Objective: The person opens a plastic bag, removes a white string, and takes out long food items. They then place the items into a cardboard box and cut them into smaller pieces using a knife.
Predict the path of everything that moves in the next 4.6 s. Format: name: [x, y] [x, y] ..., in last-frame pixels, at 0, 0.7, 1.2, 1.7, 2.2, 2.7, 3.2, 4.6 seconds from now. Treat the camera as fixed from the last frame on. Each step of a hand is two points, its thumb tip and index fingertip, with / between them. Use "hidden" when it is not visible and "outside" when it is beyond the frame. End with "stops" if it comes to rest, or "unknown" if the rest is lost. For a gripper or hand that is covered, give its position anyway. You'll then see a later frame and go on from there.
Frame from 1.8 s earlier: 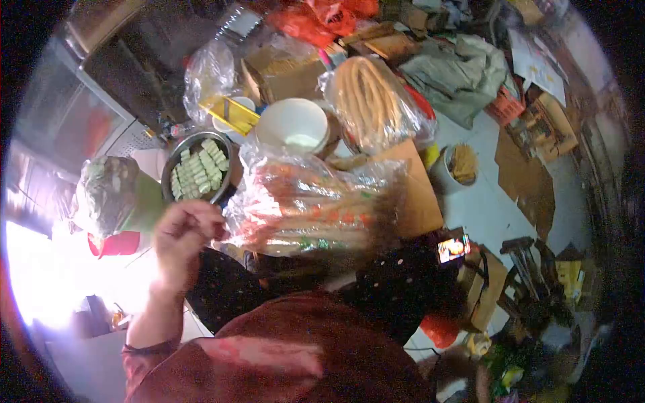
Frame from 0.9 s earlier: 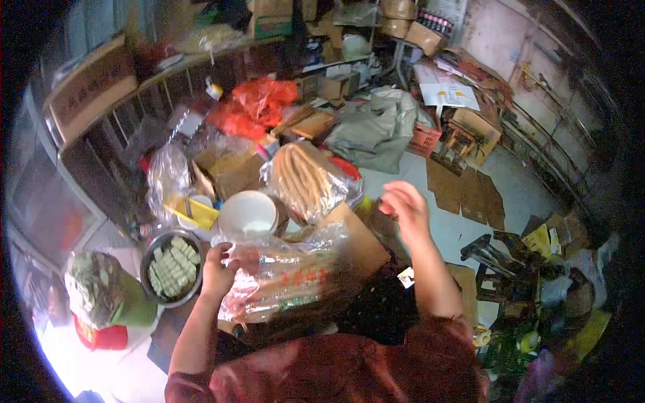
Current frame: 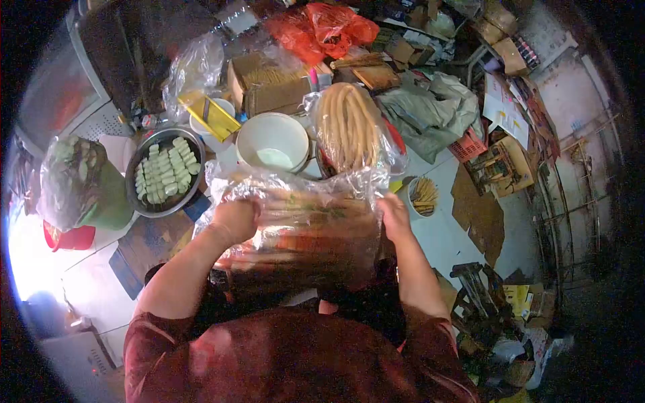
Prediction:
clear plastic bag with red print: [300, 230] [266, 232] [209, 232] [228, 242] [234, 242] [239, 242] [250, 227] [284, 268]
bundle of long tan food sticks: [302, 237] [279, 258] [241, 266] [248, 271] [248, 271] [249, 269] [250, 246] [297, 289]
left hand: [254, 224]/[253, 214] [315, 200]/[318, 186] [243, 211]/[255, 194] [249, 203]/[274, 201] [256, 204]/[271, 214] [265, 203]/[276, 209] [217, 147]/[234, 141] [358, 263]/[358, 258]
right hand: [378, 202]/[375, 201] [321, 257]/[324, 244] [271, 248]/[255, 229] [278, 229]/[285, 202] [281, 202]/[284, 196] [290, 191]/[292, 186] [315, 281]/[313, 253] [377, 285]/[378, 276]

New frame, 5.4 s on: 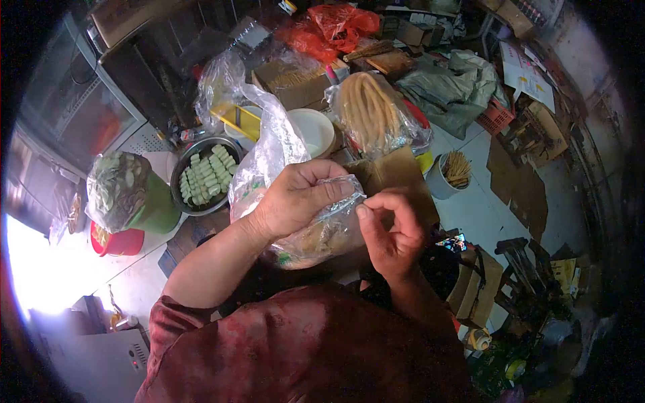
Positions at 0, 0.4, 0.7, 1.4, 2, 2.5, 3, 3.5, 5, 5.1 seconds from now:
clear plastic bag with red print: [277, 181] [276, 179] [275, 179] [273, 180] [257, 194] [271, 209] [287, 207] [308, 191] [309, 176] [316, 176]
white string: [361, 200] [358, 198] [355, 211] [353, 206] [411, 222] [317, 200] [381, 203] [397, 250] hidden hidden
bundle of long tan food sticks: [307, 240] [308, 242] [310, 237] [314, 241] [265, 211] [285, 232] [299, 220] [318, 205] [328, 183] [332, 185]
left hand: [348, 187]/[350, 188] [346, 193]/[352, 194] [340, 179]/[347, 184] [339, 189]/[342, 188] [283, 131]/[278, 134] [323, 153]/[314, 149] [329, 155]/[322, 151] [329, 152]/[325, 150] [307, 193]/[304, 188] [308, 193]/[305, 188]
right hand: [368, 208]/[372, 203] [360, 207]/[364, 202] [361, 221]/[370, 212] [367, 210]/[369, 204] [576, 265]/[575, 256] [320, 211]/[332, 201] [416, 208]/[418, 208] [529, 232]/[526, 230] [411, 239]/[410, 238] [411, 235]/[410, 234]

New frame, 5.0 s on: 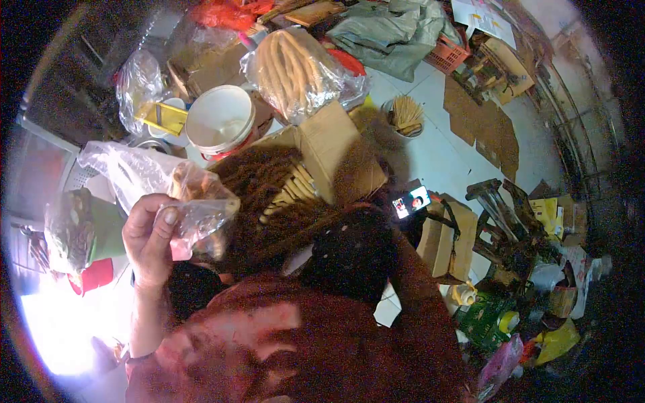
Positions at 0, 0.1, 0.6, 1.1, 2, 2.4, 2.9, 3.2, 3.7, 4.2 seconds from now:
clear plastic bag with red print: [171, 191] [178, 189] [197, 186] [199, 187] [187, 206] [196, 204] [208, 185] [201, 206] [220, 212] [219, 228]
bundle of long tan food sticks: [197, 191] [201, 192] [213, 189] [215, 190] [210, 208] [214, 211] [226, 196] [222, 213] [242, 212] [254, 230]
left hand: [171, 213]/[171, 206] [171, 214]/[172, 206] [180, 204]/[182, 201] [187, 204]/[187, 202] [84, 228]/[57, 197] [158, 171]/[145, 135] [163, 216]/[157, 202] [181, 224]/[179, 213] [164, 238]/[172, 227] [91, 238]/[98, 219]
right hand: [353, 211]/[351, 209] [352, 206]/[351, 204] [493, 140]/[491, 132] [471, 170]/[472, 163] [248, 231]/[240, 215] [255, 238]/[244, 223] [283, 214]/[278, 198] [290, 238]/[282, 224] [301, 233]/[293, 221] [317, 225]/[329, 191]

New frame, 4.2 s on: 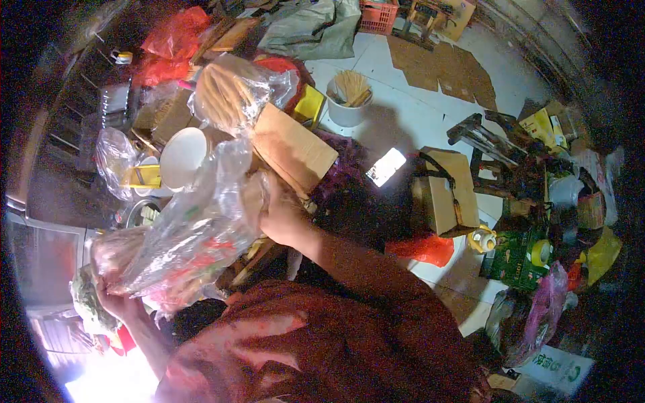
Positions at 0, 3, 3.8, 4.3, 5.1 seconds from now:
clear plastic bag with red print: [186, 242] [21, 230] [221, 61] [499, 162] [464, 166]
bundle of long tan food sticks: [217, 237] [271, 175] [278, 178] stops
right hand: [264, 214]/[266, 181] [259, 254]/[248, 230] [419, 90]/[405, 85] [507, 199]/[503, 195] [400, 164]/[399, 162]

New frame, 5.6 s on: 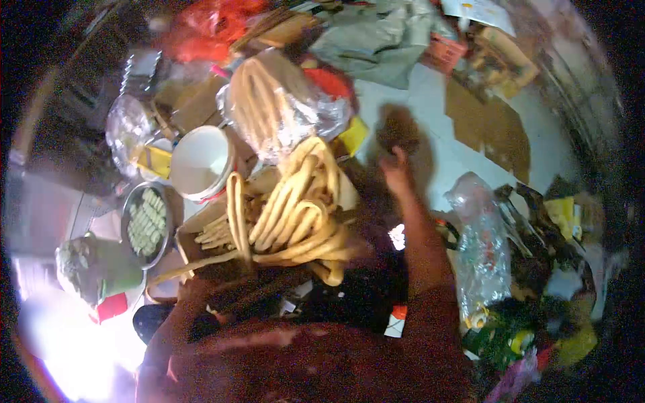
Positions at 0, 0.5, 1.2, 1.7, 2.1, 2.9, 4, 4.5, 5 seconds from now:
folded long tan food sticks: [186, 272] [178, 284] [203, 235] [190, 244] [240, 245] [189, 270] [195, 263] [203, 262] [206, 257]
knife with orange handle: hidden hidden [329, 238] [229, 279] [268, 282] [273, 279] [168, 276] [173, 288] [148, 272]
left hand: [206, 296]/[201, 286] [196, 286]/[193, 284] [162, 252]/[172, 246] [166, 253]/[167, 251] [229, 240]/[230, 242] [173, 281]/[176, 269] [160, 306]/[157, 286] [154, 294]/[160, 289] [178, 338]/[179, 332]
right hand: [380, 162]/[392, 147] [387, 141]/[387, 135] [335, 248]/[325, 218] [245, 325]/[227, 290] [264, 316]/[258, 300] [265, 309]/[264, 301] [181, 311]/[177, 293] [179, 317]/[186, 308] [147, 303]/[153, 270]

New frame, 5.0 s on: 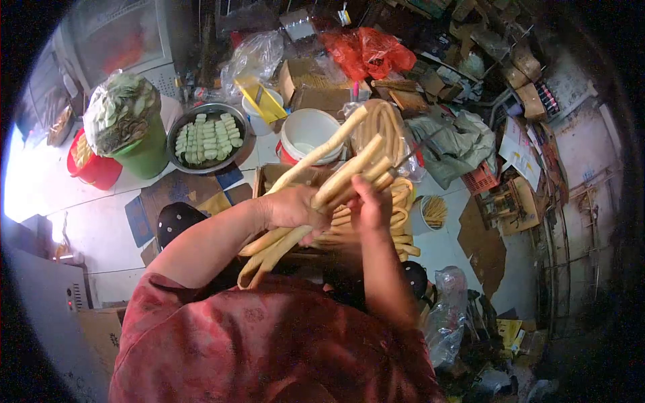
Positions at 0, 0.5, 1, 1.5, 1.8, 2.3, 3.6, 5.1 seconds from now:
folded long tan food sticks: [317, 196] [330, 219] [338, 219] [326, 225] [321, 227] [309, 214] [323, 215] [317, 202]
knife with orange handle: [398, 166] [398, 180] [411, 187] [393, 189] [385, 190] [377, 188] [376, 198] [344, 219]
left hand: [331, 225]/[327, 223] [355, 231]/[349, 222] [294, 259]/[291, 237] [341, 228]/[337, 234] [320, 256]/[321, 246] [302, 227]/[301, 201] [316, 251]/[318, 232] [308, 234]/[306, 208]
right hand: [355, 181]/[358, 168] [360, 201]/[361, 181] [376, 196]/[381, 188] [367, 195]/[365, 190] [355, 202]/[357, 194] [360, 189]/[360, 189] [347, 205]/[351, 198] [345, 247]/[349, 243]

